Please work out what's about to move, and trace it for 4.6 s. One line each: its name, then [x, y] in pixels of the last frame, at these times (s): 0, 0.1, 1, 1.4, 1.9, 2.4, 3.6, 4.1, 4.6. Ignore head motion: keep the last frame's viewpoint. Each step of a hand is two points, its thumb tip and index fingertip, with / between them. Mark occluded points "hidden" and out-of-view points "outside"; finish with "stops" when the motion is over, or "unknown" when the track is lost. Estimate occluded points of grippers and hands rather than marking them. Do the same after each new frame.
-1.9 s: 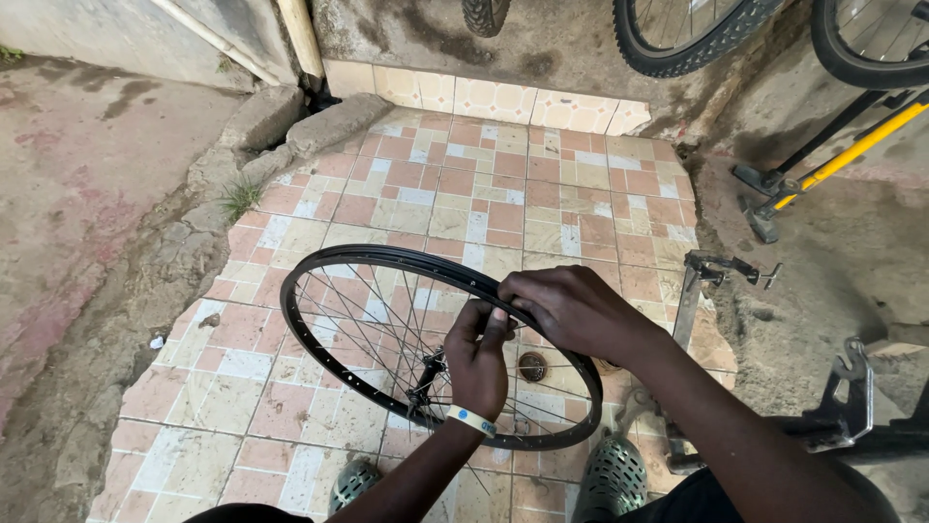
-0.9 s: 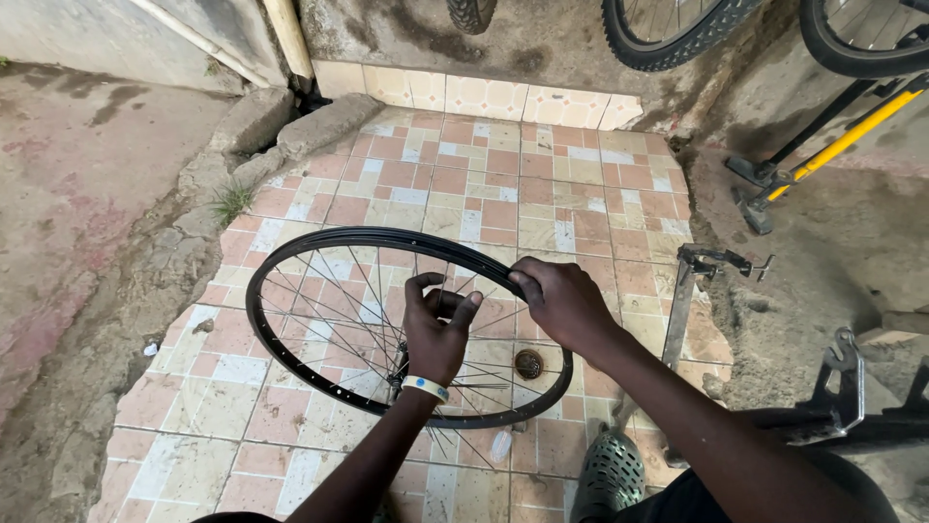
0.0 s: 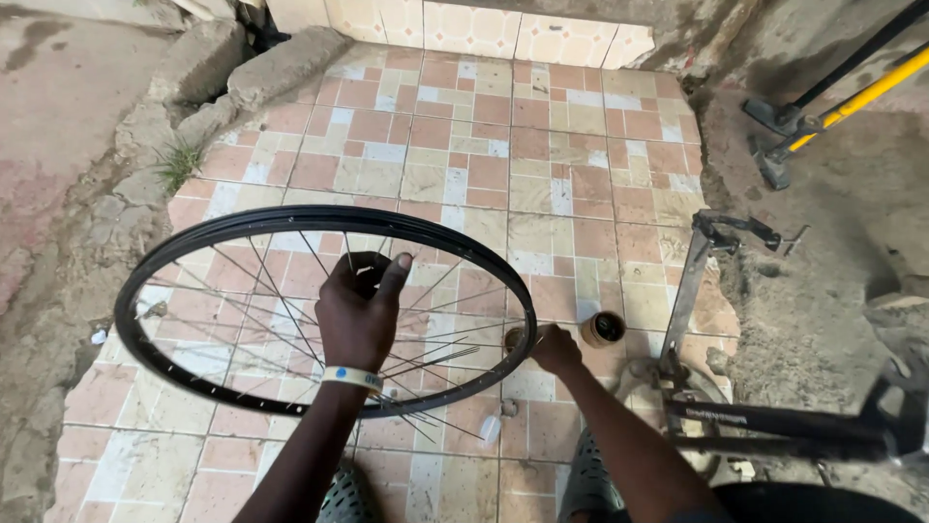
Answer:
black spoked bicycle wheel without tire: [325, 314] [325, 305] [325, 284] [308, 302] [329, 331] [321, 364] [326, 385] [324, 388] [339, 392]
left hand: [406, 255]/[385, 265] [414, 250]/[393, 262] [405, 234]/[386, 238] [385, 249]/[358, 241] [381, 271]/[377, 265] [404, 325]/[411, 336] [414, 364]/[421, 366] [421, 339]/[430, 321] [413, 343]/[426, 327]
right hand: [524, 348]/[529, 347] [524, 346]/[530, 346] [527, 334]/[530, 336] [541, 288]/[547, 281] [449, 212]/[452, 203] [429, 252]/[433, 246] [436, 310]/[431, 308] [447, 315]/[433, 312] [426, 333]/[408, 328]

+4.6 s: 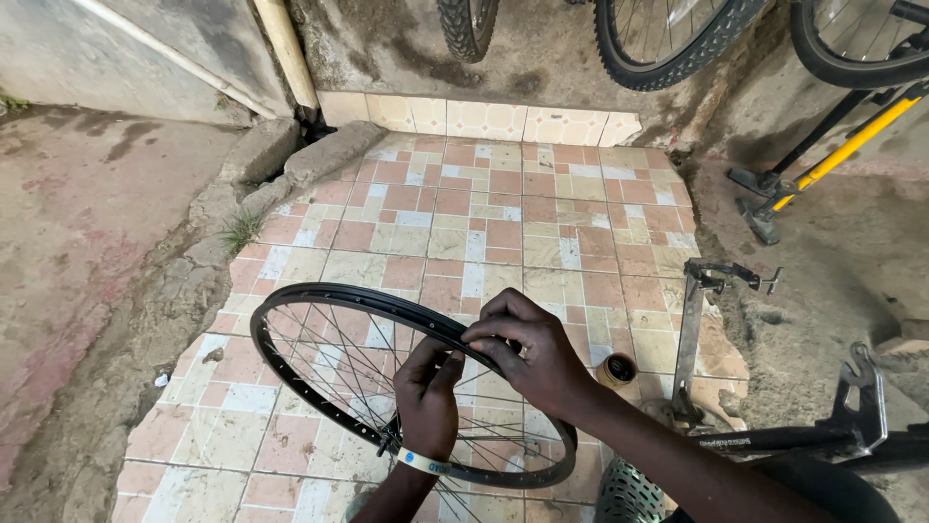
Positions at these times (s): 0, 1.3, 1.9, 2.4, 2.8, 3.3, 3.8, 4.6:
left hand: [460, 356]/[470, 343] [481, 348]/[493, 336] [480, 348]/[492, 335] [478, 346]/[491, 337] [476, 350]/[492, 340] [479, 348]/[491, 337] [492, 343]/[496, 343] [488, 340]/[498, 349]
right hand: [473, 340]/[460, 337] [502, 326]/[492, 328] [502, 327]/[492, 328] [499, 328]/[491, 330] [498, 329]/[490, 330] [502, 330]/[490, 333] [508, 337]/[495, 336] [501, 341]/[498, 342]

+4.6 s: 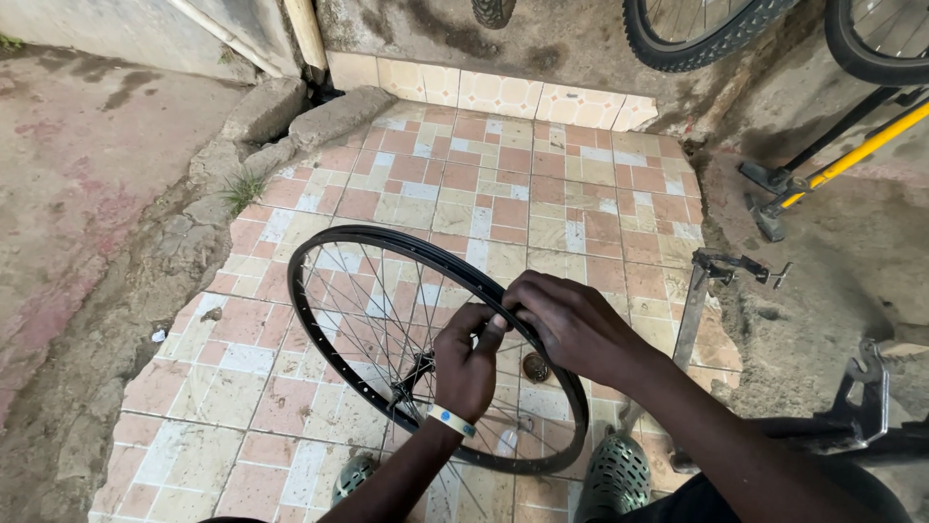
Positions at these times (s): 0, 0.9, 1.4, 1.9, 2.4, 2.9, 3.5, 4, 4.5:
black spoked bicycle wheel without tire: [431, 352] [420, 352] [422, 351] [425, 350] [422, 353] [414, 355] [412, 356] [412, 363] [396, 369]

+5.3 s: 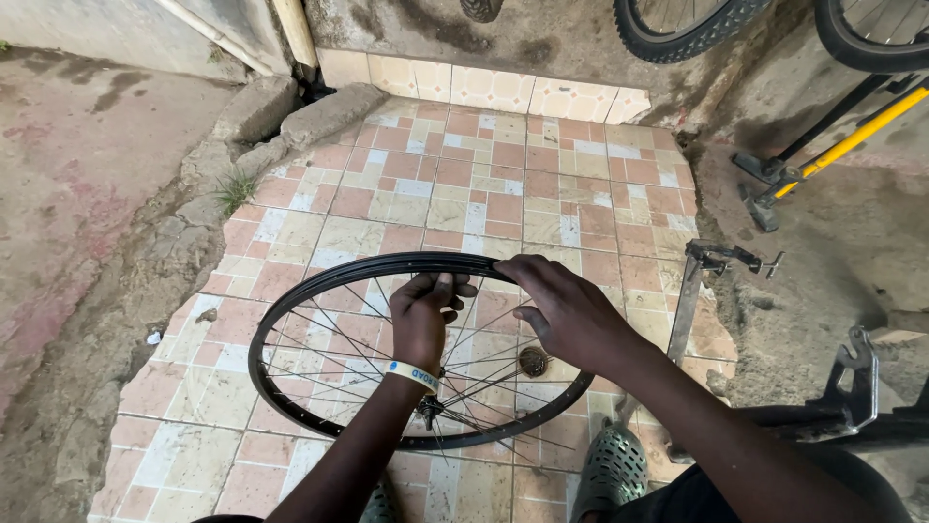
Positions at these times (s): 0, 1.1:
left hand: [447, 277]/[468, 278] [478, 316]/[462, 298]
right hand: [517, 311]/[497, 269] [527, 337]/[536, 342]

